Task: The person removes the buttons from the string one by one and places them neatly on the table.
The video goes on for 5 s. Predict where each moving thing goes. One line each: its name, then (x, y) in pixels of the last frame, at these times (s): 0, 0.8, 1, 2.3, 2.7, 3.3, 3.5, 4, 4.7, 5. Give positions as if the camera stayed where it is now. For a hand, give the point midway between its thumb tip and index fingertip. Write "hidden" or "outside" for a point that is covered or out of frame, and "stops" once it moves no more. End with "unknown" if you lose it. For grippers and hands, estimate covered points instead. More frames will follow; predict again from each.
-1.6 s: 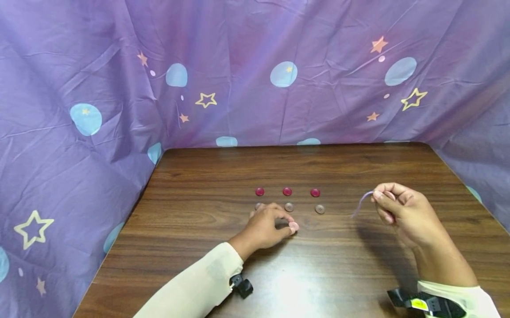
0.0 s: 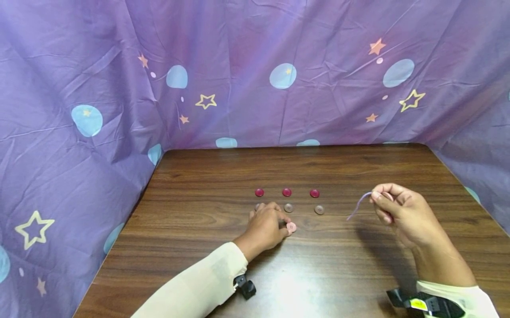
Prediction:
light pink button: (375, 195) (375, 195) (374, 195) (374, 194) (374, 192) (370, 193) (369, 194) (366, 196) (361, 198) (359, 200)
left hand: (299, 224) (297, 225) (298, 225) (297, 223) (302, 216) (332, 213) (337, 208) (349, 202) (361, 200) (361, 200)
right hand: (377, 195) (375, 195) (375, 193) (374, 193) (375, 190) (372, 191) (371, 193) (370, 196) (367, 199) (367, 200)

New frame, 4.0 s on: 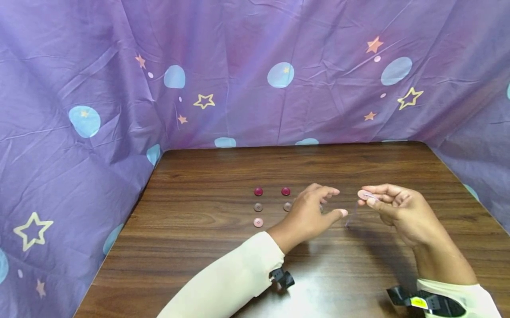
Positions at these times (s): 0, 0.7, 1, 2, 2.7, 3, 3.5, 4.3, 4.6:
light pink button: (364, 194) (359, 197) (357, 198) (356, 199) (351, 199) (350, 201) (346, 202) (344, 205) (341, 204)
purple string: (355, 205) (362, 199) (361, 199) (360, 199) (360, 197) (361, 197) (368, 191) (377, 189) (386, 191)
left hand: (347, 201) (360, 198) (360, 198) (360, 199) (356, 201) (355, 202) (350, 203) (348, 206) (346, 206)
right hand: (368, 194) (365, 198) (366, 199) (365, 198) (368, 196) (374, 194) (389, 186) (410, 179) (416, 178)

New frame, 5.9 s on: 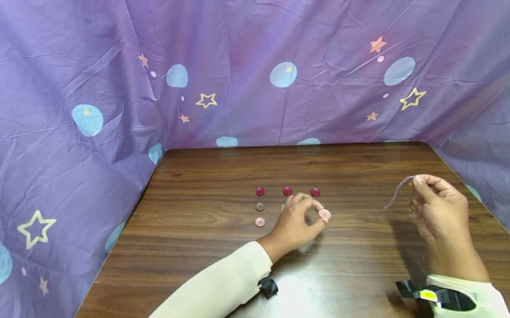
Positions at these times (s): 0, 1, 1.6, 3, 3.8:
light pink button: (324, 214) (316, 222) (317, 223) (323, 226) (324, 226)

